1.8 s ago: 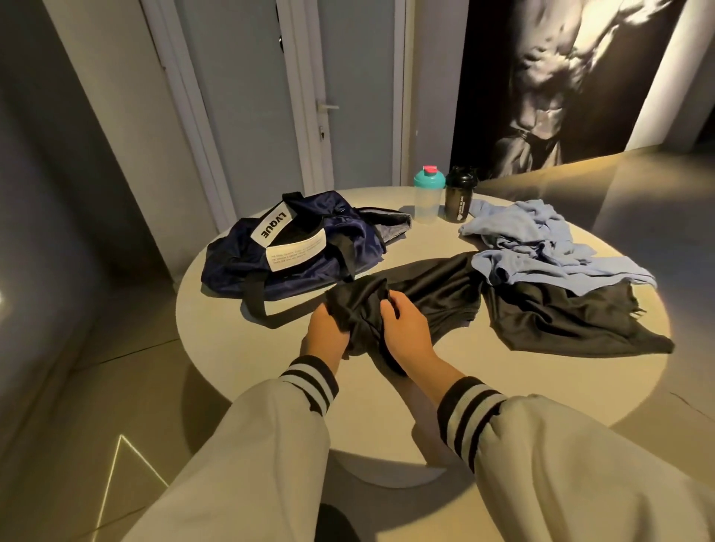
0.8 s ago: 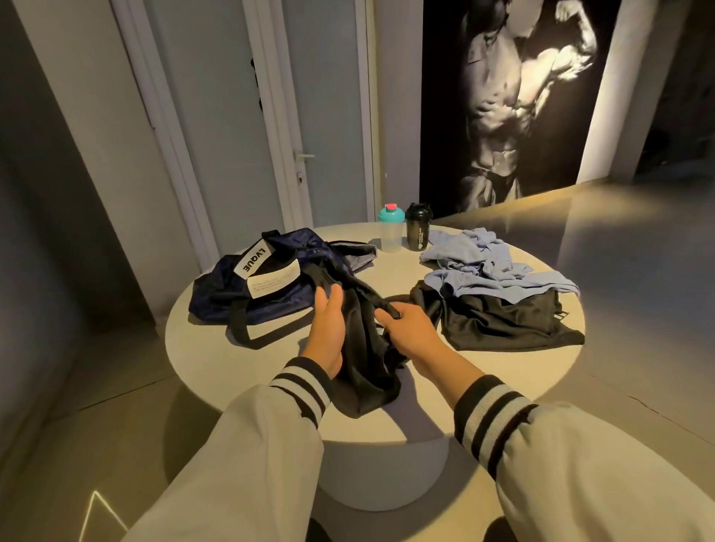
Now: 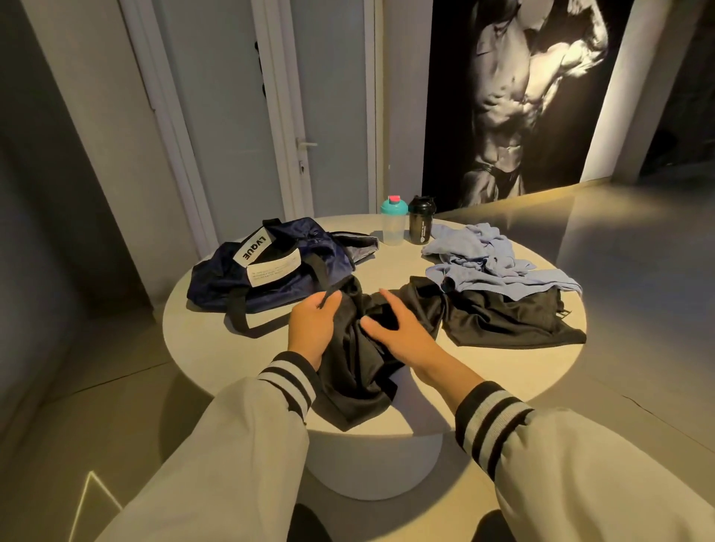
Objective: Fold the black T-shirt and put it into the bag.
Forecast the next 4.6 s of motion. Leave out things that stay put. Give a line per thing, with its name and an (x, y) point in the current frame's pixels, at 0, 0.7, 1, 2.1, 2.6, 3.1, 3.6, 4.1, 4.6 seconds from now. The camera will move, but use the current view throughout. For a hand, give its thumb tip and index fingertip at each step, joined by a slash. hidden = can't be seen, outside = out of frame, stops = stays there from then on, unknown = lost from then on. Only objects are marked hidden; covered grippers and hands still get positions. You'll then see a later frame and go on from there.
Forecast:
black T-shirt with white sleeve stripes: (357, 349) (375, 369) (364, 360) (387, 346) (413, 361) (356, 357) (381, 372) (374, 377) (381, 374)
left hand: (336, 292)/(345, 299) (361, 332)/(365, 336) (344, 275)/(349, 288) (371, 294)/(376, 307) (384, 288)/(386, 293) (278, 312)/(266, 318) (369, 366)/(356, 330) (343, 347)/(346, 344) (376, 350)/(371, 313)
right hand: (361, 315)/(379, 289) (375, 324)/(384, 318) (394, 291)/(385, 289) (426, 311)/(426, 305) (433, 275)/(424, 261) (375, 345)/(392, 321) (419, 295)/(408, 304) (385, 348)/(397, 319) (405, 345)/(413, 292)

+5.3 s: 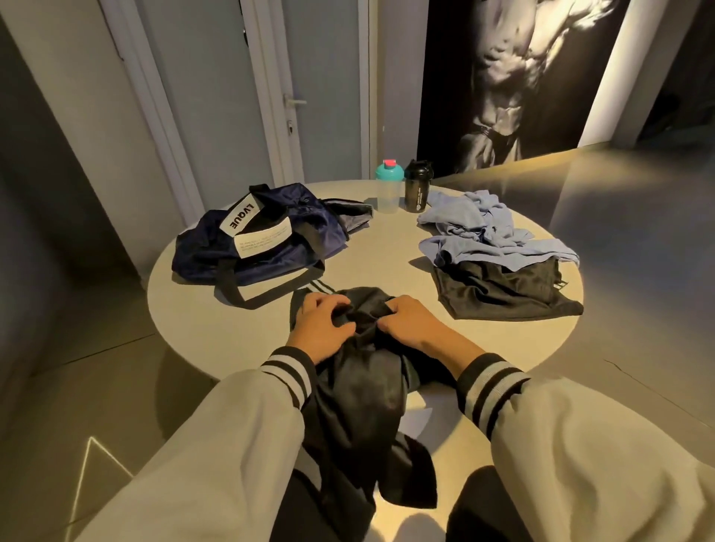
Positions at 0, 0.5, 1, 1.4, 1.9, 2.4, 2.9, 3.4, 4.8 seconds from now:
black T-shirt with white sleeve stripes: (363, 386) (355, 376) (370, 380) (373, 381) (376, 383) (373, 368) (385, 370) (374, 378) (366, 380)
left hand: (353, 325)/(349, 305) (331, 326)/(308, 311) (377, 337)/(369, 314) (369, 324)/(368, 299) (395, 328)/(395, 311) (392, 321)/(391, 298) (405, 329)/(404, 304) (407, 351)/(397, 324) (364, 339)/(351, 316)
right hand: (386, 324)/(395, 324) (397, 305)/(397, 280) (393, 310)/(384, 293) (395, 322)/(393, 306) (428, 325)/(435, 307) (402, 312)/(392, 289) (441, 311)/(442, 292) (416, 328)/(415, 309) (396, 320)/(413, 316)

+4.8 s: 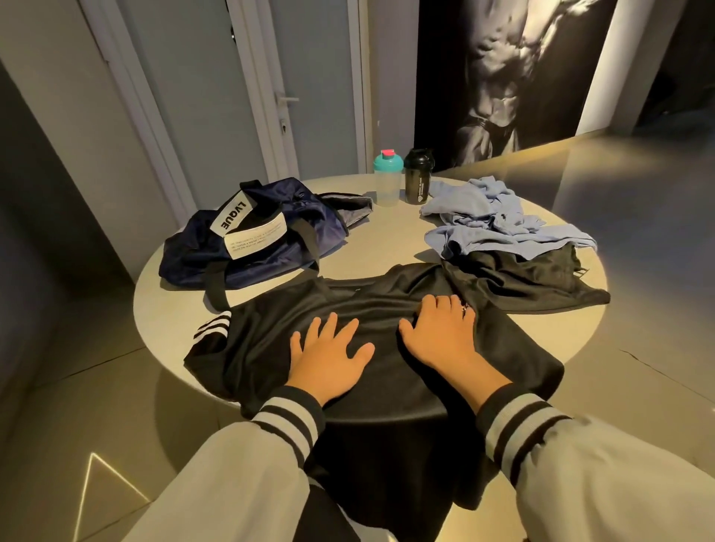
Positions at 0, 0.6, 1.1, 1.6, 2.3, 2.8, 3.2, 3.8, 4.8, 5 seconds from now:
black T-shirt with white sleeve stripes: (374, 386) (387, 384) (368, 377) (370, 374) (356, 375) (357, 374) (363, 372) (368, 367) (358, 372) (354, 373)
left hand: (370, 341)/(355, 316) (399, 336)/(392, 309) (350, 323)/(345, 302) (438, 338)/(430, 310) (409, 308)/(412, 293) (421, 315)/(416, 283) (436, 334)/(432, 305) (458, 333)/(445, 305) (409, 289)/(416, 282) (417, 314)/(424, 294)
right hand: (404, 318)/(422, 313) (420, 311)/(451, 296) (405, 320)/(409, 310) (456, 322)/(461, 304) (416, 309)/(413, 306) (446, 304)/(439, 290) (462, 314)/(472, 292) (509, 301)/(501, 273) (443, 297)/(427, 285) (471, 310)/(452, 296)

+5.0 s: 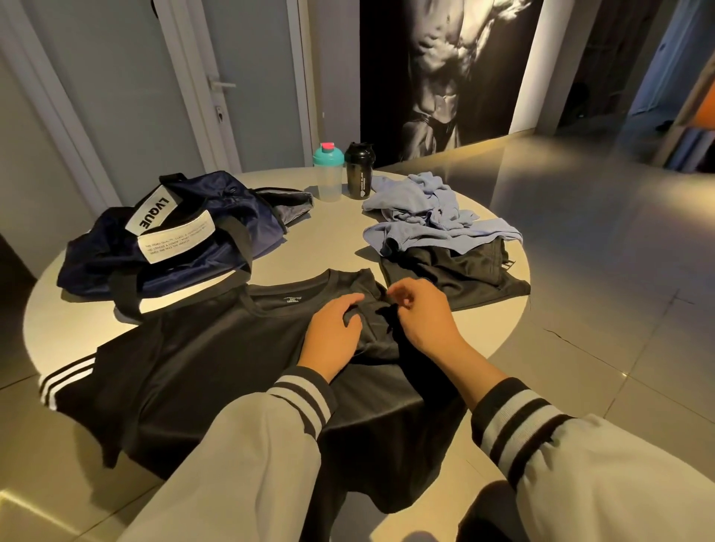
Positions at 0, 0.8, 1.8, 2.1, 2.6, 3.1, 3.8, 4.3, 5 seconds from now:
black T-shirt with white sleeve stripes: (290, 380) (291, 375) (299, 368) (295, 367) (296, 366) (299, 365) (294, 365) (298, 352) (308, 381)
left hand: (354, 314)/(361, 293) (366, 320)/(367, 310) (380, 317)/(373, 295) (391, 319)/(386, 305) (384, 318)/(389, 304) (382, 319)/(386, 296) (355, 306)/(351, 289) (358, 297)/(352, 277) (319, 319)/(306, 295)
right hand: (407, 307)/(388, 294) (371, 324)/(377, 313) (401, 340)/(403, 333) (424, 319)/(418, 313) (420, 322)/(409, 309) (400, 327)/(409, 302) (366, 296)/(362, 280) (367, 289)/(369, 273) (334, 301)/(335, 292)

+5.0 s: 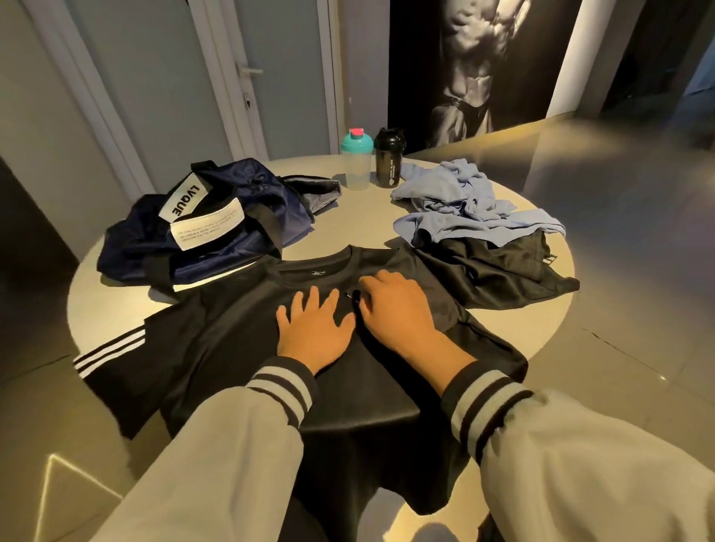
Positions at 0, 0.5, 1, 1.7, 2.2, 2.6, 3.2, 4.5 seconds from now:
black T-shirt with white sleeve stripes: (335, 374) (326, 380) (311, 393) (324, 388) (335, 379) (336, 382) (337, 386) (342, 381)
left hand: (347, 312)/(334, 287) (279, 323)/(278, 304) (210, 351)/(189, 333) (190, 329)/(193, 295) (229, 339)/(229, 309) (230, 320)/(242, 347) (217, 347)/(213, 322) (266, 334)/(263, 311)
right hand: (364, 294)/(364, 284) (285, 318)/(285, 305) (224, 345)/(230, 325) (229, 346)/(237, 312) (258, 323)/(253, 293) (266, 308)/(279, 297) (250, 336)/(258, 318) (285, 323)/(277, 308)

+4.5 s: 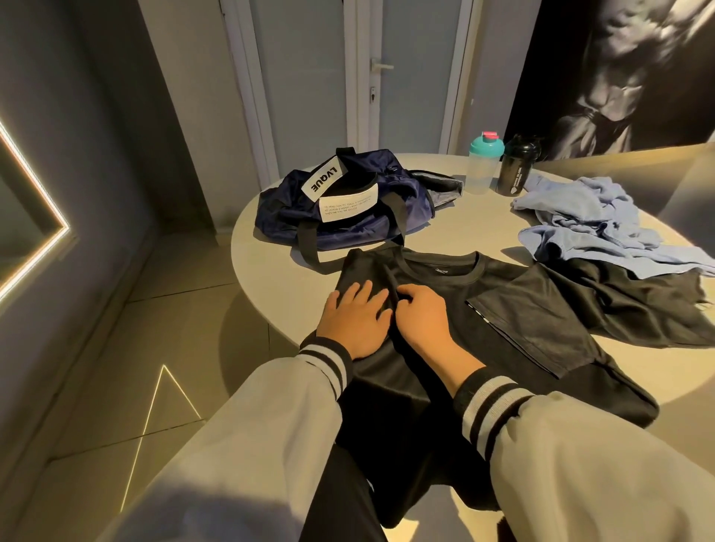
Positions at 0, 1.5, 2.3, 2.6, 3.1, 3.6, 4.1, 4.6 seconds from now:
black T-shirt with white sleeve stripes: (447, 369) (457, 359) (462, 271) (475, 180) (480, 181) (457, 227) (453, 248) (470, 295)
left hand: (387, 308)/(384, 288) (422, 270)/(423, 235) (454, 194)/(461, 191) (459, 87)/(468, 83) (420, 153)/(430, 147) (402, 270)/(410, 266) (402, 278)/(409, 270) (400, 328)/(405, 322)
right hand: (405, 302)/(397, 287) (502, 277)/(503, 277) (482, 199)/(470, 193) (496, 107)/(485, 102) (536, 148)/(514, 137) (503, 245)/(504, 246) (489, 283)/(486, 276) (535, 344)/(524, 331)

